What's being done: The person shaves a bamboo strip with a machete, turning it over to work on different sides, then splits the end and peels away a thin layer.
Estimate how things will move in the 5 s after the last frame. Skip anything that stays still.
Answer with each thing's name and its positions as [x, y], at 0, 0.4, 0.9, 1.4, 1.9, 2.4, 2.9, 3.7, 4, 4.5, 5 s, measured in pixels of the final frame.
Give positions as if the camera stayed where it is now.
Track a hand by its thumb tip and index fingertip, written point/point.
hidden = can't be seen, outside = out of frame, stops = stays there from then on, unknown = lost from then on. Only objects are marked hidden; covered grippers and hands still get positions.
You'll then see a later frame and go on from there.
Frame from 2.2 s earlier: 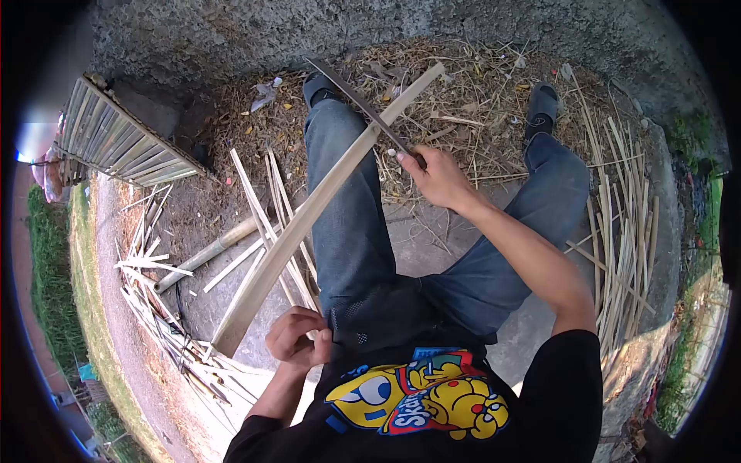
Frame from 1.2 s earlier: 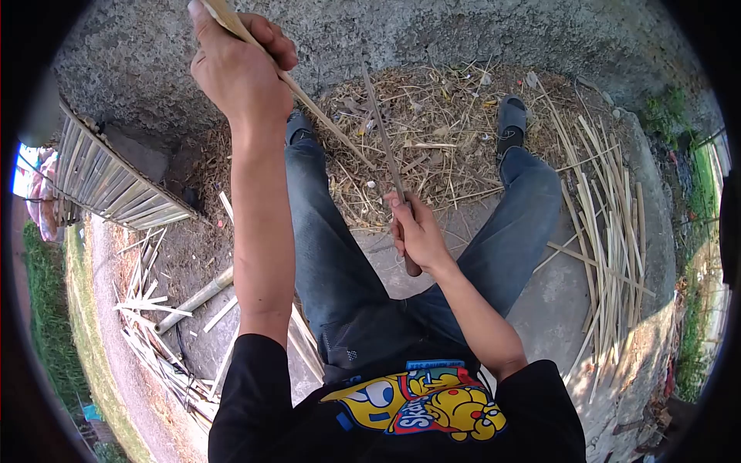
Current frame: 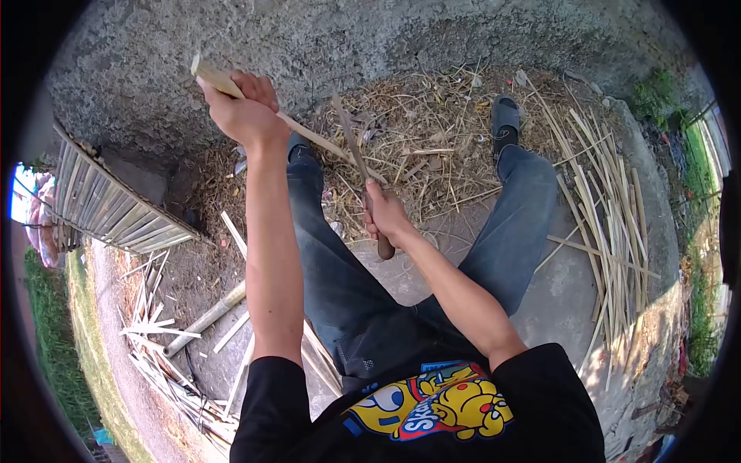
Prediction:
long flat bamboo strip: [299, 128] [307, 119] [309, 123] [315, 112] [290, 133] [283, 123] [294, 125] [314, 124] [302, 131] [309, 112] [306, 121]
machete with wooden handle: [360, 166] [393, 116] [472, 46] [444, 106] [424, 203] [374, 126] [394, 126] [369, 191] [389, 132] [409, 176] [379, 198]
left hand: [199, 81]/[247, 90] [219, 55]/[266, 70] [218, 48]/[265, 63] [213, 52]/[257, 57] [179, 83]/[225, 82] [184, 77]/[229, 78] [215, 61]/[235, 92] [234, 59]/[262, 87] [214, 64]/[255, 89] [223, 42]/[262, 60] [214, 53]/[256, 58]
right hand: [364, 178]/[369, 198] [393, 151]/[375, 173] [488, 69]/[415, 64] [455, 120]/[423, 149] [420, 199]/[409, 220] [381, 156]/[358, 184] [398, 145]/[380, 180] [385, 191]/[381, 219] [397, 158]/[389, 194] [419, 187]/[409, 215] [379, 207]/[375, 231]

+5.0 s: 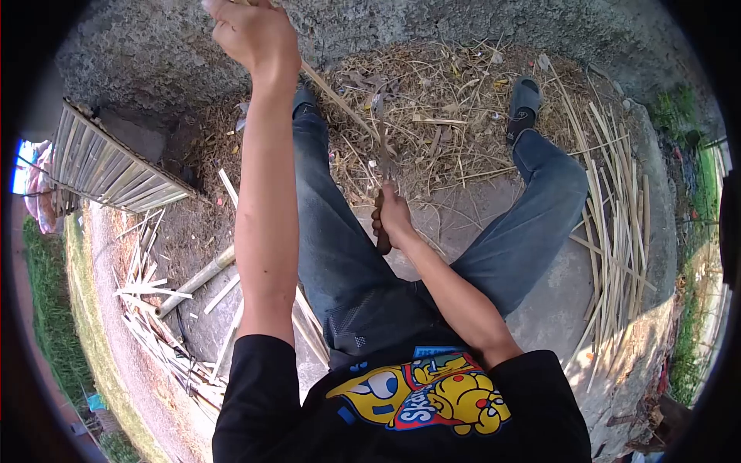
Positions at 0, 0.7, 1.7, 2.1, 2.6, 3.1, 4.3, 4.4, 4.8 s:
long flat bamboo strip: [310, 73] [301, 79] [313, 166] [323, 150] [326, 156] [307, 174] [324, 159] [326, 156] [333, 159]
machete with wooden handle: [384, 164] [378, 133] [284, 180] [279, 195] [276, 204] [379, 55] [286, 157] [284, 164] [296, 141]
left hand: outside/[259, 3] [214, 22]/[242, 52] [168, 313]/[176, 294] [267, 241]/[249, 233] [285, 254]/[269, 261] [256, 286]/[244, 297] [291, 264]/[276, 281] stops
right hand: [384, 174]/[376, 198] [383, 155]/[380, 183] [325, 210]/[354, 202] [321, 213]/[346, 193] [317, 194]/[346, 174] [402, 90]/[427, 102] [334, 179]/[359, 163] [338, 177]/[365, 163] [348, 152]/[378, 139]

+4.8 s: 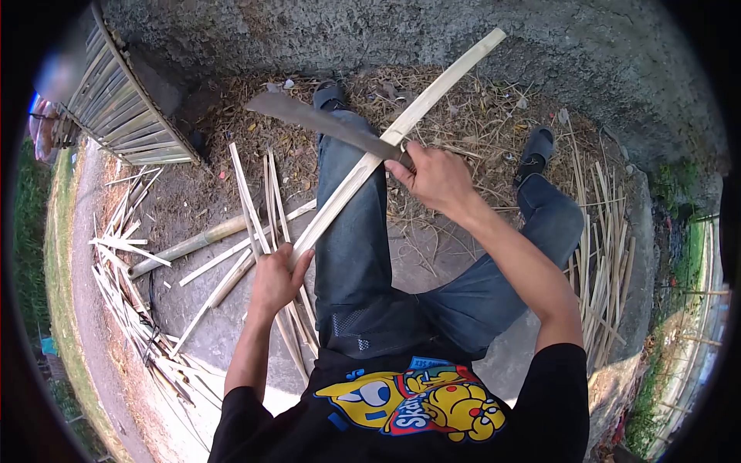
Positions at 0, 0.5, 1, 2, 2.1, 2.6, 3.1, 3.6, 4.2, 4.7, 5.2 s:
long flat bamboo strip: [372, 160] [372, 164] [338, 169] [365, 163] [362, 157] [373, 166] [363, 142] [341, 173] [340, 155] [357, 169] [317, 121]
machete with wooden handle: [344, 132] [340, 141] [542, 78] [354, 132] [352, 121] [426, 82] [335, 149] [443, 57] [486, 51] [503, 88] [472, 153]
left hand: [308, 251]/[286, 264] [306, 262]/[285, 275] [275, 269]/[257, 284] [299, 263]/[278, 277] [302, 259]/[281, 274] [295, 268]/[272, 281] [295, 257]/[275, 271] [281, 273]/[262, 288] [268, 280]/[249, 297] [236, 256]/[212, 256] [222, 84]/[279, 63]
right hand: [394, 157]/[421, 153] [401, 157]/[425, 152] [538, 99]/[526, 122] [403, 160]/[425, 153] [395, 162]/[419, 154] [448, 125]/[460, 141] [387, 158]/[411, 149] [450, 85]/[462, 103] [500, 78]/[508, 101] [460, 100]/[469, 112] [446, 143]/[443, 148]

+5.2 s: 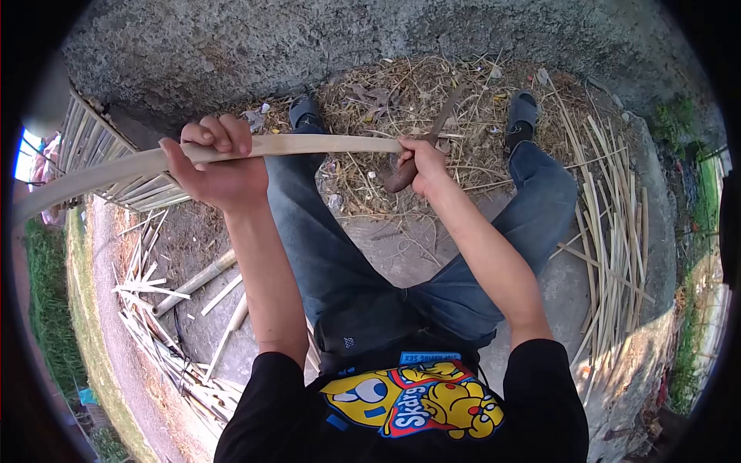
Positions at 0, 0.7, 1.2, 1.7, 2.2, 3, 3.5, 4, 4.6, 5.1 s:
long flat bamboo strip: [257, 146] [323, 72] [333, 77] [288, 98] [233, 171] [268, 119] [260, 126] [256, 134] stops
machete with wooden handle: [433, 134] [408, 142] [403, 198] [430, 113] [387, 151] [383, 157] [374, 178] [370, 191] [376, 184] [378, 170]
left hand: [157, 147]/[201, 112] [316, 73]/[340, 93] [318, 70]/[342, 90] [289, 89]/[309, 99] [150, 208]/[195, 176] [245, 118]/[282, 124] [237, 124]/[273, 132] [231, 134]/[269, 140] [236, 130]/[272, 138] [242, 130]/[277, 140]
right hand: [405, 131]/[403, 137] [412, 164]/[411, 177] [407, 195]/[406, 212] [432, 132]/[414, 150] [397, 184]/[390, 202] [382, 184]/[377, 198] [379, 194]/[376, 207] [378, 197]/[379, 213] [379, 192]/[379, 210] [384, 187]/[377, 206]

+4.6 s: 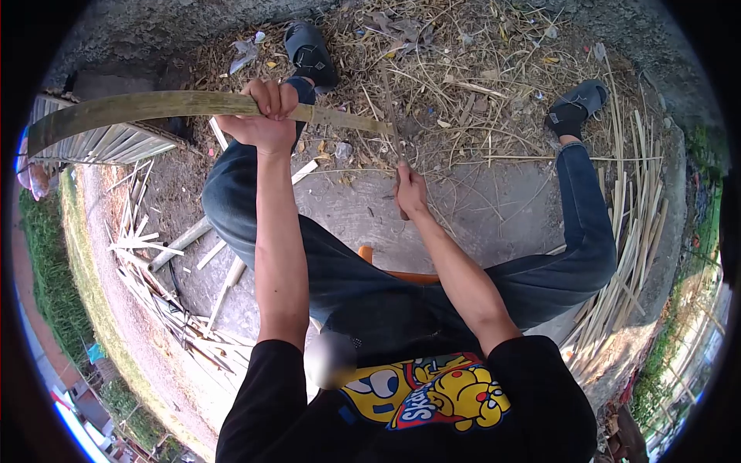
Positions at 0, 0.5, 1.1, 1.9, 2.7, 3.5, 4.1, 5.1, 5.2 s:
long flat bamboo strip: [240, 104] [237, 100] [242, 100] [257, 89] [252, 91] [258, 88] [255, 95] [171, 167] [157, 189]
machete with wooden handle: [398, 144] [403, 129] [432, 109] [413, 159] [413, 133] [411, 117] [415, 127] [538, 112] [553, 117]
left hand: [203, 102]/[261, 104] [213, 101]/[267, 106] [205, 109]/[265, 101] [221, 103]/[283, 88] [210, 97]/[243, 72] [216, 96]/[257, 67] [209, 103]/[250, 76] [80, 283]/[114, 219] [84, 317]/[109, 244]
right hand: [400, 155]/[399, 175] [409, 153]/[398, 174] [427, 139]/[416, 157] [413, 168]/[410, 184] [414, 155]/[405, 169] [408, 147]/[396, 158] [418, 155]/[408, 171] [462, 148]/[478, 150] [467, 164]/[481, 166]

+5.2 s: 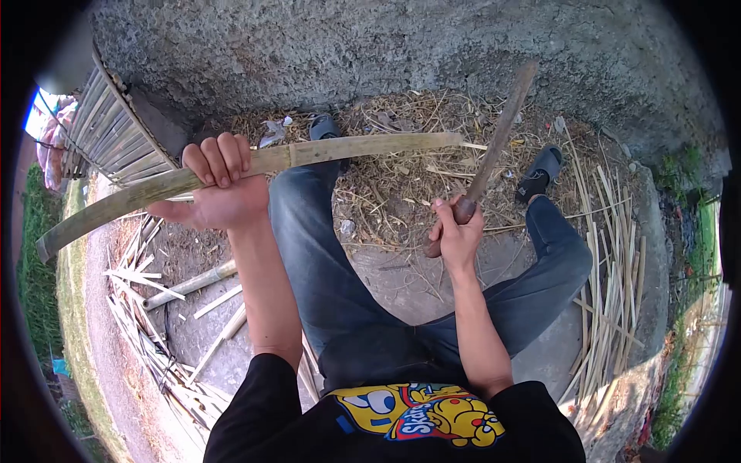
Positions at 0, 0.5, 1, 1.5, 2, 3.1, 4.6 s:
long flat bamboo strip: [264, 160] [306, 182] [295, 182] [298, 164] [320, 144] [322, 155] [347, 136]
machete with wooden handle: [490, 160] [456, 209] [441, 231] [410, 242] [420, 197] [444, 170] [420, 190]
left hand: [149, 217]/[207, 180] [309, 153]/[320, 182] [274, 149]/[286, 178] [257, 122]/[271, 149] [315, 112]/[322, 144] [307, 116]/[313, 147] [348, 98]/[342, 134]
right hand: [439, 199]/[449, 202] [431, 236]/[435, 243] [434, 237]/[432, 247] [414, 252]/[413, 262] [422, 228]/[414, 231] [430, 214]/[417, 228] [415, 229]/[401, 246]

